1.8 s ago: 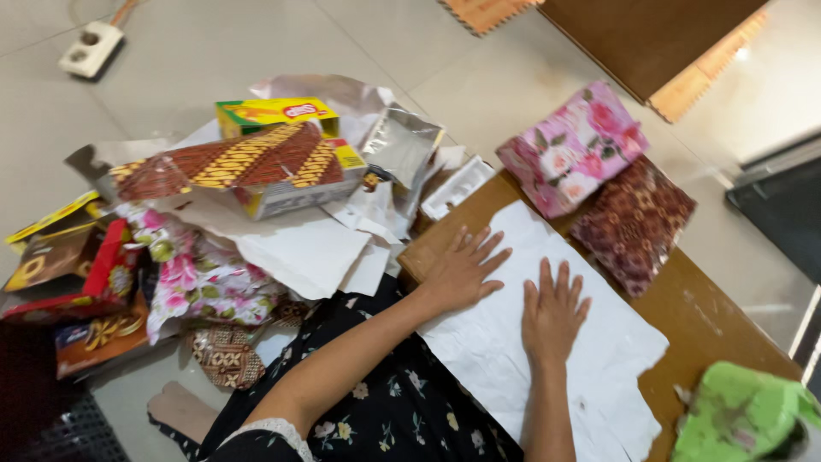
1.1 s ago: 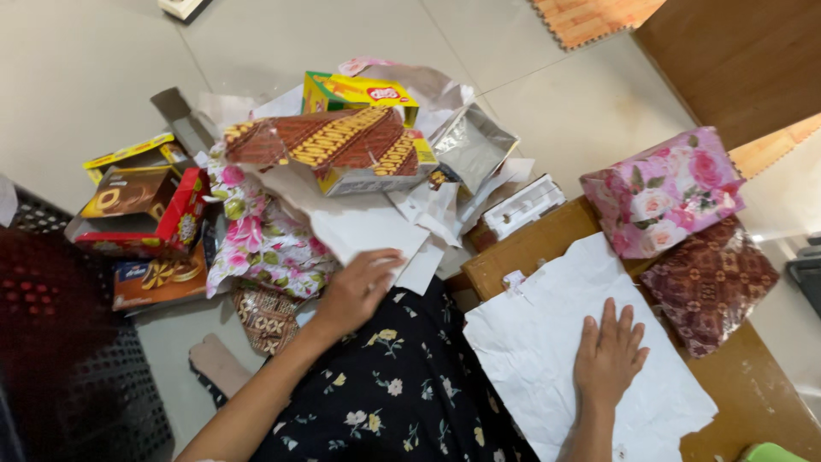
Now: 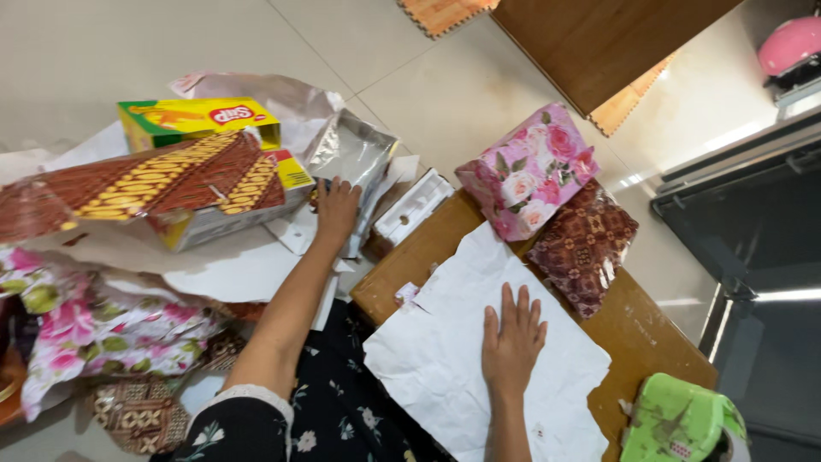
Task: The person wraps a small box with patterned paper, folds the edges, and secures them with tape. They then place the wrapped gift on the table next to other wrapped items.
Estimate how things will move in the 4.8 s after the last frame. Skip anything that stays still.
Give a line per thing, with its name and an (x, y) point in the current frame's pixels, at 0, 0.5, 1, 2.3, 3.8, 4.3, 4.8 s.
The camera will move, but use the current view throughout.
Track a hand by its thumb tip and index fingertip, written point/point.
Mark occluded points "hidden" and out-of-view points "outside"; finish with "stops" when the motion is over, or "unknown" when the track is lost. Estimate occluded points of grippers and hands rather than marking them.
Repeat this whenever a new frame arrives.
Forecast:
small white and green box: hidden hidden hidden hidden hidden (438, 334) (486, 342)
blue Oreo box: (349, 154) (329, 131) (443, 273) (321, 197) (361, 150) stops
yellow Siip snack box: (199, 123) (223, 127) (338, 162) stops
grey and yellow printed carton: (231, 205) (152, 205) (172, 219) (225, 170) (249, 158) stops
brown and yellow striped batik paper: (148, 212) (138, 266) (175, 301) (219, 246) (244, 214) stops
pale pink and white paper sheet: (269, 103) (262, 99) (336, 239) (419, 168) stops
left hand: (351, 203)/(356, 191) (273, 184)/(279, 181) (357, 295)/(370, 282) (264, 272)/(245, 266) (287, 302)/(276, 293) (366, 359)/(384, 346) (459, 334)/(458, 297)
right hand: (489, 311)/(507, 286) (483, 310)/(502, 286) (505, 314)/(511, 288) (507, 319)/(508, 306) (490, 325)/(489, 311) (490, 322)/(492, 305) (552, 336)/(536, 308)

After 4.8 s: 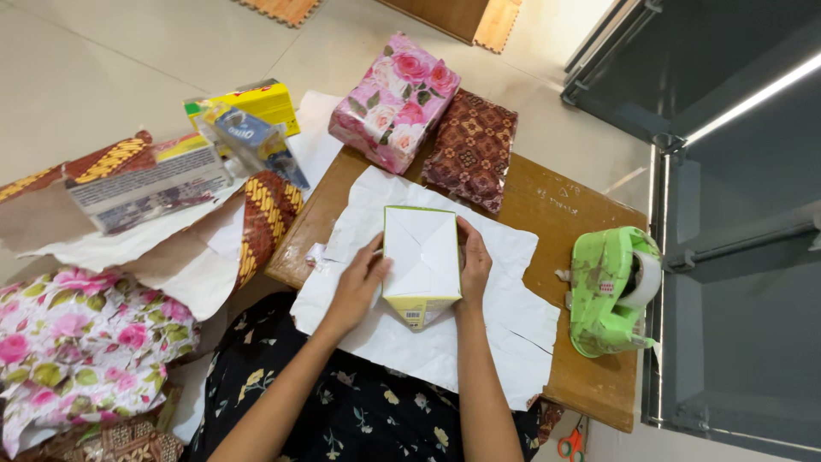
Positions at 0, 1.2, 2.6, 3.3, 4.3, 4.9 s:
brown geometric batik wrapping paper with white back: (426, 293) (426, 293) (426, 293) (443, 294) (460, 298) (464, 314)
small white and green box: (421, 263) (445, 273) (438, 263) (439, 273) (455, 269) (461, 285)
left hand: (388, 262)/(382, 233) (410, 338)/(441, 261) (414, 315)/(421, 249) (325, 235)/(373, 223) (440, 279)/(433, 228) (407, 256)/(401, 219)
right hand: (476, 235)/(459, 219) (472, 294)/(497, 235) (441, 333)/(459, 267) (444, 336)/(457, 270) (526, 353)/(565, 341) (520, 327)/(520, 324)

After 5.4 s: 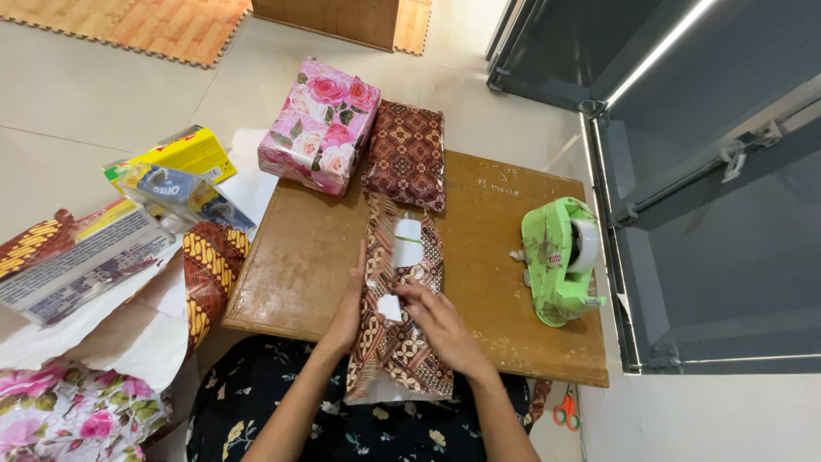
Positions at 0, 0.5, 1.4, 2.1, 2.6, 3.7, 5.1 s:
brown geometric batik wrapping paper with white back: (403, 305) (404, 305) (403, 301) (400, 302) (420, 285) (414, 285) (413, 293)
small white and green box: (408, 254) (422, 249) hidden hidden (428, 252) (428, 252) (432, 300)
left hand: (355, 268)/(361, 241) (409, 303)/(396, 252) (387, 268)/(369, 228) (372, 220)/(361, 201) (359, 215)/(347, 195) (369, 262)/(359, 227) (438, 263)/(417, 259)
right hand: (413, 307)/(398, 293) (416, 309)/(405, 292) (424, 248)/(428, 231) (417, 246)/(417, 256) (484, 307)/(487, 264) (435, 395)/(469, 303) (425, 357)/(466, 310)

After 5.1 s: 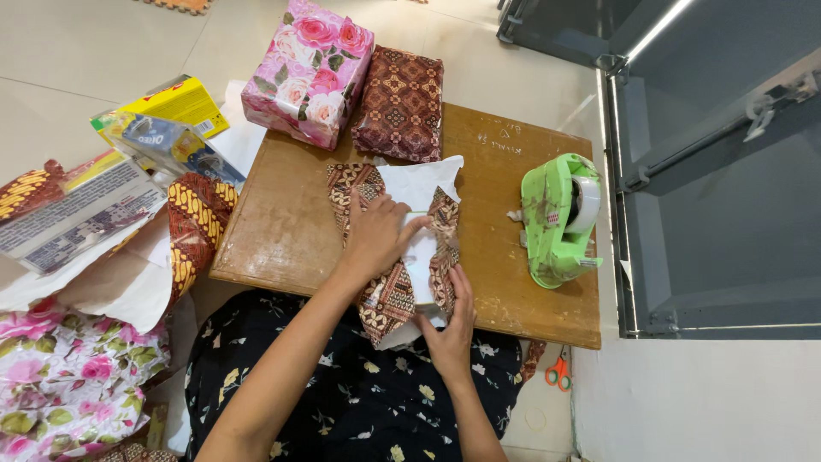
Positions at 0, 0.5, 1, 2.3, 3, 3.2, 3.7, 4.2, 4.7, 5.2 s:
small white paper scrap: (387, 229) (387, 229) (387, 229) (387, 229) (387, 229) (387, 229) (417, 276) (411, 273) (467, 262) (545, 321)
left hand: (426, 219)/(406, 215) (432, 224)/(416, 215) (414, 210)/(404, 217) (408, 262)/(391, 213) (423, 282)/(405, 223) (427, 294)/(405, 222) (417, 326)/(403, 224) (418, 326)/(404, 224) (416, 327)/(400, 227) (431, 302)/(414, 228)
right hand: (412, 314)/(454, 268) (414, 315)/(432, 293) (418, 315)/(426, 301) (413, 322)/(417, 323) (420, 331)/(419, 333) (411, 342)/(413, 331) (420, 278)/(424, 275) (422, 272)/(422, 273) (489, 267)/(482, 263) (464, 262)/(466, 243)

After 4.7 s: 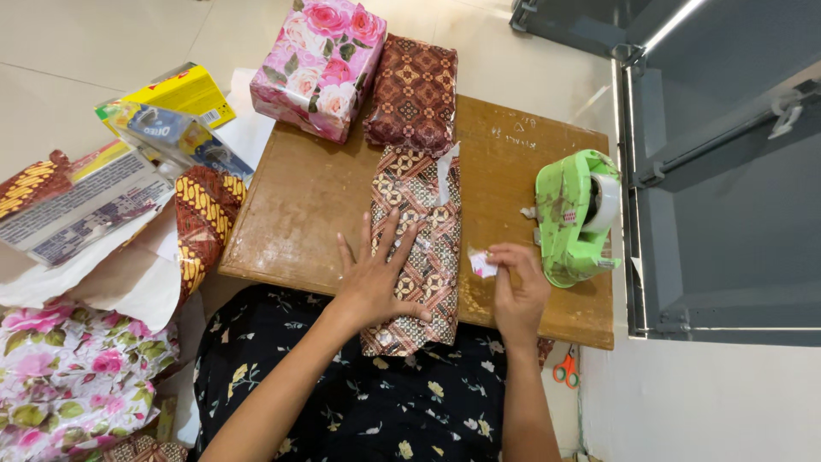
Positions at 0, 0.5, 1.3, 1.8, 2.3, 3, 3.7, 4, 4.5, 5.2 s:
brown geometric batik wrapping paper with white back: (413, 249) (422, 254) (427, 252) stops
small white paper scrap: (482, 263) (561, 322) stops
left hand: (428, 327)/(412, 225) (443, 303)/(427, 226) (448, 283)/(439, 237) (444, 285)/(440, 236) (412, 341)/(442, 250) (415, 324)/(446, 249) (412, 323)/(445, 249) (413, 324)/(445, 250) (415, 327)/(436, 244) (416, 328)/(441, 244)
right hand: (504, 267)/(497, 263) (478, 262)/(479, 242) (451, 277)/(477, 237) (439, 335)/(438, 296) (421, 317)/(445, 295) (448, 328)/(450, 304) (449, 315)/(451, 306) (458, 295)/(462, 271) (451, 259)/(457, 239) (597, 258)/(602, 249)

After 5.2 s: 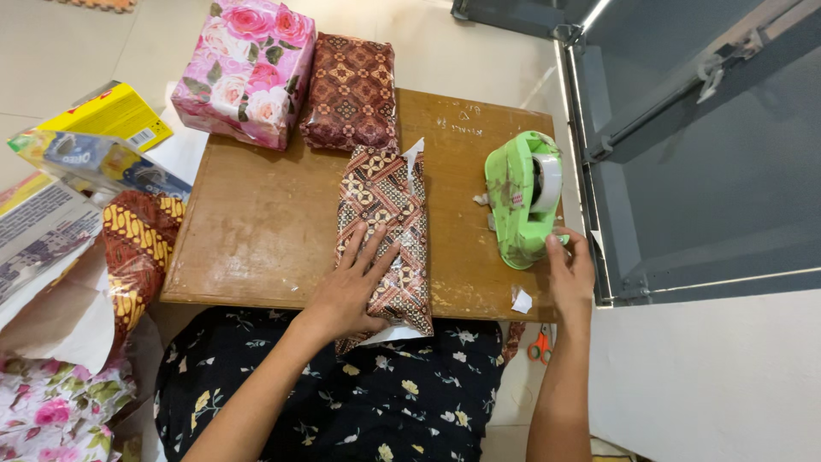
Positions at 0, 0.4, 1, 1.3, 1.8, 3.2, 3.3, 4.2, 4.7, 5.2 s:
strip of clear tape: hidden (558, 226) (559, 233) (556, 242) (532, 293) (450, 232) (434, 241) (418, 229) (418, 247) (421, 245)
left hand: (383, 328)/(398, 241) (383, 328)/(401, 240) (382, 329)/(401, 240) (383, 330)/(401, 239) (387, 330)/(402, 243) (389, 334)/(395, 238) (390, 333)/(396, 237) (388, 333)/(392, 236) (392, 340)/(403, 238) (378, 333)/(386, 290)
right hand: (551, 237)/(555, 227) (565, 228)/(561, 222) (564, 241)/(563, 239) (559, 253)/(589, 239) (529, 286)/(568, 275) (442, 241)/(457, 203) (436, 245)/(443, 205) (422, 234)/(422, 218) (420, 265)/(434, 232) (409, 273)/(437, 227)

